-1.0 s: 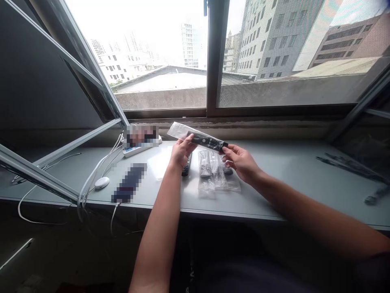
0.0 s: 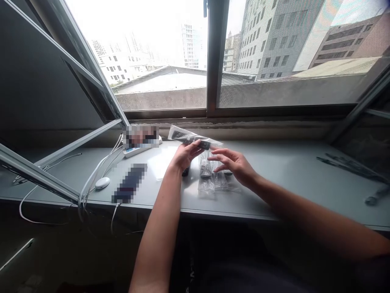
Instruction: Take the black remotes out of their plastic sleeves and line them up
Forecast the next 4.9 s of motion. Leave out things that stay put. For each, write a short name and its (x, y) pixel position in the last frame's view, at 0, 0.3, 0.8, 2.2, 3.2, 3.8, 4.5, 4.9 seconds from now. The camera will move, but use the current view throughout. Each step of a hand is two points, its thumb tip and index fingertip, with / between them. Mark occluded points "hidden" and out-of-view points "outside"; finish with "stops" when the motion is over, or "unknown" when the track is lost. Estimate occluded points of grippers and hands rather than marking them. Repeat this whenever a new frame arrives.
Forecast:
black remote: (192, 141) (185, 139) (191, 142) (200, 156) (195, 166) stops
clear plastic sleeve: (194, 139) (190, 139) (193, 143) (202, 159) (195, 171) stops
clear plastic sleeve: (160, 166) (160, 166) (160, 166) (160, 166) (160, 166) (160, 166) (160, 166) (169, 149)
left hand: (200, 140)/(199, 139) (194, 138)/(194, 137) (196, 139)/(198, 142) (195, 141)/(195, 141) (189, 141)/(190, 140) (182, 146)/(182, 148) (180, 149)/(180, 155) (183, 148)/(179, 148)
right hand: (217, 156)/(211, 154) (224, 149)/(219, 144) (218, 154)/(211, 154) (209, 174)/(200, 175) (204, 186)/(194, 181) (210, 170)/(201, 170) stops

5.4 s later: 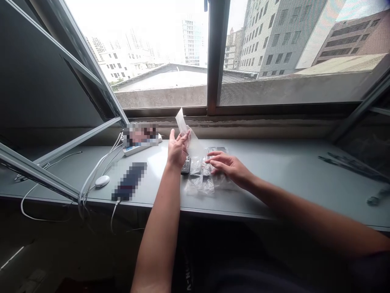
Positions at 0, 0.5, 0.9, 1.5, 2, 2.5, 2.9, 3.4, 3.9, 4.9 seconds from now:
clear plastic sleeve: (191, 138) (195, 141) (196, 142) (198, 143) (199, 144) (199, 144) (200, 144) (201, 145) stops
left hand: (187, 135)/(172, 126) (189, 137)/(190, 135) (197, 133)/(204, 137) (202, 140)/(207, 140) (203, 141)/(207, 139) (205, 143)/(205, 141) (203, 142)/(204, 140) (204, 143)/(207, 141) (205, 143)/(208, 141) (191, 135)/(199, 135)
right hand: (211, 162)/(206, 164) (213, 158)/(211, 156) (219, 153)/(222, 134) (222, 152)/(215, 145) (217, 157)/(209, 148) (216, 158)/(209, 148) (218, 154)/(212, 149) (219, 154)/(212, 146) (215, 159)/(210, 148) (210, 167)/(203, 157)

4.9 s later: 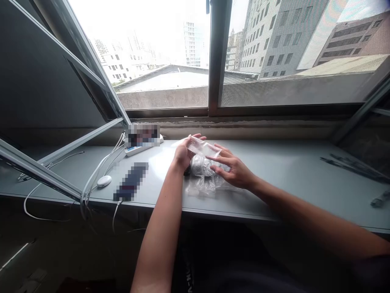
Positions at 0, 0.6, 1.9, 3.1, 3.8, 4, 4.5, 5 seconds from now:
black remote: (188, 170) (188, 170) (188, 170) (183, 164) (193, 148) (211, 147) (235, 149) (238, 148)
clear plastic sleeve: (204, 148) (196, 148) (194, 143) (178, 135) (176, 135) (182, 136) (188, 139) (189, 139)
left hand: (192, 135)/(200, 135) (171, 138)/(179, 133) (200, 138)/(199, 135) (163, 132)/(168, 126) (162, 133)/(167, 127) (169, 133)/(173, 129) (178, 134)/(180, 133) (180, 133)/(182, 133)
right hand: (212, 168)/(204, 158) (213, 166)/(205, 160) (215, 163)/(208, 154) (179, 178)/(181, 164) (197, 146)/(195, 147) (221, 135)/(221, 141) (233, 146)/(228, 138) (237, 142)/(226, 141)

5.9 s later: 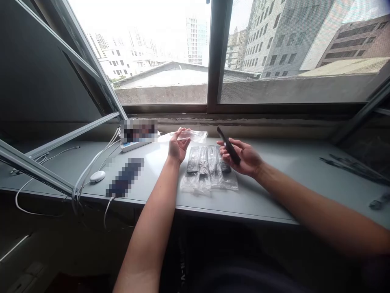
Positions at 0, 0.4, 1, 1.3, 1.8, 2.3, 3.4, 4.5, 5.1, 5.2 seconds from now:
black remote: (229, 146) (232, 145) (227, 145) (223, 144) (224, 152) (223, 156) (216, 145) (214, 146) (207, 141) (209, 141)
left hand: (181, 129)/(183, 129) (182, 129)/(183, 128) (179, 128)/(183, 127) (179, 128)/(183, 128) (178, 128)/(182, 128) (178, 128)/(182, 128) (170, 128)/(177, 127) (200, 134)/(200, 135) (202, 137)/(201, 137) (196, 132)/(196, 133)
right hand: (229, 141)/(221, 139) (231, 141)/(221, 138) (229, 142)/(221, 140) (225, 145)/(224, 140) (219, 153)/(223, 147) (216, 161)/(218, 145) (219, 151)/(216, 143) (218, 148)/(217, 144) (220, 146)/(220, 145) (220, 145)/(222, 144)

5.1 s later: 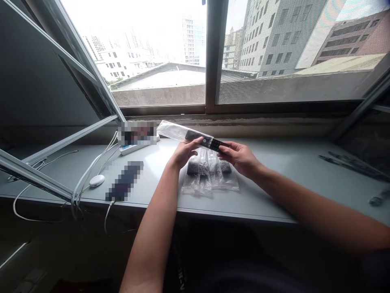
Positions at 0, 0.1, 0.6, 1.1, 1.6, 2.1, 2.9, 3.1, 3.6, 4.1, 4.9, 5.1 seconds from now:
black remote: (207, 142) (208, 142) (207, 140) (197, 138) (190, 136) (182, 131) (188, 132) (191, 136) (186, 156) (183, 164) (185, 168) (183, 170)
clear plastic sleeve: (184, 133) (185, 134) (193, 134) (184, 134) (189, 135) (188, 134) (191, 136) (193, 139) (188, 160) (183, 170) (184, 173) (182, 175)
left hand: (202, 138)/(201, 138) (196, 134)/(196, 134) (196, 134)/(194, 134) (189, 134)/(187, 135) (205, 143)/(203, 140) (203, 144)/(204, 141) (201, 146)/(203, 138) (196, 140)/(200, 134) (184, 143)/(186, 139) (187, 149)/(189, 147) (199, 153)/(200, 150) (198, 152)/(199, 149)
right hand: (219, 147)/(220, 146) (220, 146)/(221, 145) (220, 145)/(221, 144) (221, 146)/(219, 143) (217, 151)/(213, 137) (219, 148)/(214, 138) (214, 155)/(205, 152) (214, 157)/(205, 153) (209, 182)/(196, 178) (212, 164)/(207, 170) (221, 156)/(216, 149) (223, 155)/(223, 147)

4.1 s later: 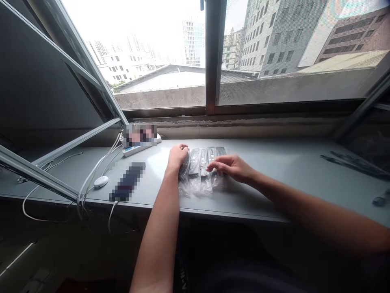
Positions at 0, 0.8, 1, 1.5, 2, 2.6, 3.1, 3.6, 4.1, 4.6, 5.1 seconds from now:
black remote: (221, 153) (221, 153) (221, 153) (225, 160) (215, 159) (207, 157) (207, 158) (211, 161) (212, 161) (208, 159) (208, 160)
clear plastic sleeve: (222, 173) (222, 173) (222, 173) (226, 166) (222, 167) (214, 164) (214, 165) (211, 161) (208, 157) (203, 152) (198, 149)
left hand: (188, 150)/(190, 148) (200, 154)/(201, 151) (199, 153)/(200, 150) (196, 148)/(198, 146) (199, 137)/(199, 138) (199, 138)/(197, 138) (197, 135)/(199, 144) (200, 137)/(201, 146) (200, 137)/(201, 147) (199, 136)/(198, 147) (198, 135)/(198, 145)
right hand: (212, 164)/(208, 170) (222, 157)/(217, 150) (224, 156)/(224, 148) (231, 148)/(227, 143) (220, 148)/(218, 143) (212, 160)/(207, 160) (212, 164)/(208, 165) stops

